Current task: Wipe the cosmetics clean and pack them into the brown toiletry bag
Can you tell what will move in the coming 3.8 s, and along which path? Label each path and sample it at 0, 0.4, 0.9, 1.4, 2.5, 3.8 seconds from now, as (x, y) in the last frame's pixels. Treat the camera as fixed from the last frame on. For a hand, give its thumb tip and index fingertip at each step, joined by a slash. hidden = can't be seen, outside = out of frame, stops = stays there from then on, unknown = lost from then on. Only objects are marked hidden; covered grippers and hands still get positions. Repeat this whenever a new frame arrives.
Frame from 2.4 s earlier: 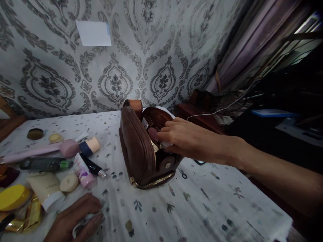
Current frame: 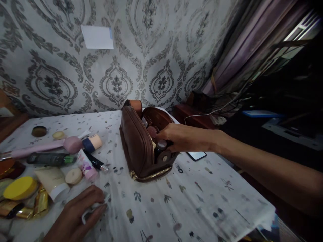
white cleaning wipe: (92, 210) (92, 210) (93, 208) (94, 207) (92, 208) (99, 209)
left hand: (103, 206)/(105, 204) (103, 206)/(105, 205) (104, 206)/(104, 208) (103, 204)/(105, 205) (104, 202)/(104, 205) (93, 200)/(107, 177)
right hand: (169, 146)/(165, 148) (168, 144)/(161, 148) (165, 145)/(165, 150) (165, 145)/(165, 150) (168, 145)/(167, 150) (99, 210)/(92, 210)

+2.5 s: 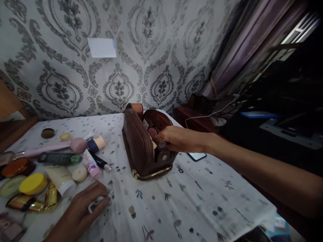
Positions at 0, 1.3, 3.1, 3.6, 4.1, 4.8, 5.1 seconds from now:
white cleaning wipe: (97, 202) (104, 203) hidden (25, 209) (56, 207) (92, 205) (89, 201)
glass foundation bottle with black cap: (5, 160) (5, 160) outside (41, 167) (71, 168) (106, 169) (111, 172)
left hand: (108, 197)/(108, 201) (99, 194)/(110, 175) (3, 169)/outside (27, 181)/(33, 184) unknown
right hand: (168, 145)/(166, 149) (103, 204)/(97, 204) (116, 164)/(91, 181) (97, 192)/(84, 187) (90, 204)/(100, 212) (99, 192)/(96, 187) (102, 190)/(101, 173)

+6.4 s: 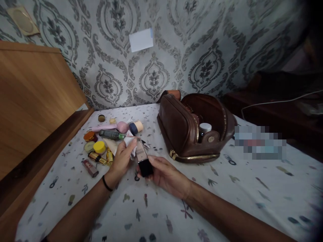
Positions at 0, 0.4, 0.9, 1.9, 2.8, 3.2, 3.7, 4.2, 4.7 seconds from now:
white cleaning wipe: (131, 145) (134, 144) (139, 150) (139, 170) (134, 159) (133, 158) (134, 159) (130, 142) (131, 147)
glass foundation bottle with black cap: (143, 159) (143, 155) (149, 152) (151, 152) (147, 160) (147, 160) (148, 160) (150, 157) (146, 166)
left hand: (137, 138)/(138, 141) (138, 142)/(139, 134) (144, 150)/(149, 137) (148, 147)/(148, 155) (135, 142)/(136, 143) (138, 143)/(137, 151) (139, 144)/(138, 151) (129, 145)/(135, 129) (137, 143)/(140, 139)
right hand: (147, 158)/(141, 163) (146, 161)/(142, 155) (152, 153)/(147, 151) (146, 159)/(146, 160) (146, 160)/(147, 169) (146, 160)/(149, 169) (146, 159)/(148, 168) (149, 155)/(151, 164) (143, 165)/(144, 169)

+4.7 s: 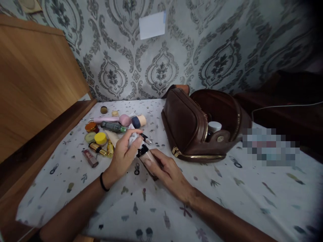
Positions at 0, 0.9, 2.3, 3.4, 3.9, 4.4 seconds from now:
white cleaning wipe: (134, 140) (129, 140) (129, 137) (138, 148) (145, 153) (148, 155)
glass foundation bottle with black cap: (148, 160) (147, 150) (147, 149) (147, 147) (150, 155) (153, 152)
left hand: (140, 136)/(143, 132) (130, 131)/(138, 127) (135, 133)/(140, 126) (145, 139)/(145, 139) (152, 147)/(146, 135) (154, 156)/(152, 138)
right hand: (145, 159)/(145, 163) (149, 152)/(149, 156) (149, 152)/(146, 151) (151, 150)/(148, 153) (153, 146)/(154, 153) (157, 144)/(157, 148)

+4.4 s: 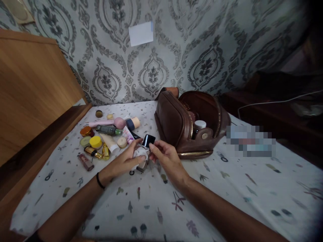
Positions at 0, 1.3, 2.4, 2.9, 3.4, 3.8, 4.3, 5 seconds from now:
white cleaning wipe: (141, 155) (133, 151) (139, 151) (137, 149) (141, 158) (141, 161) (137, 157) (140, 162)
glass foundation bottle with black cap: (145, 152) (141, 152) (146, 146) (146, 154) (151, 148) (152, 145) (145, 150) (147, 151)
left hand: (146, 155)/(144, 139) (138, 144)/(142, 140) (146, 159)/(146, 145) (136, 141)/(139, 148) (145, 153)/(147, 155) (148, 163)/(152, 157) (145, 150)/(147, 166) (148, 175)/(153, 162)
right hand: (147, 144)/(148, 148) (142, 150)/(148, 150) (147, 145)/(150, 142) (141, 152)/(145, 145) (145, 147)/(150, 145) (151, 141)/(155, 143) (147, 147)/(146, 145) (143, 150)/(146, 141)

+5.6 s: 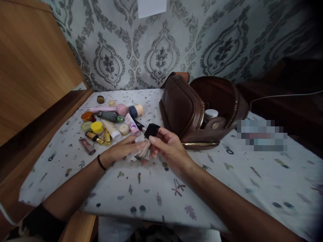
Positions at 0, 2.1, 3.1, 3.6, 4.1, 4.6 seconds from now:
white cleaning wipe: (141, 147) hidden hidden hidden (148, 162) (145, 164)
glass foundation bottle with black cap: (148, 139) (246, 83) (220, 104) (223, 103) (219, 101) (219, 99)
right hand: (148, 137)/(150, 136) (232, 96)/(239, 83) (218, 112)/(216, 101) (226, 104)/(217, 102) (224, 104)/(216, 102) (227, 102)/(216, 99)

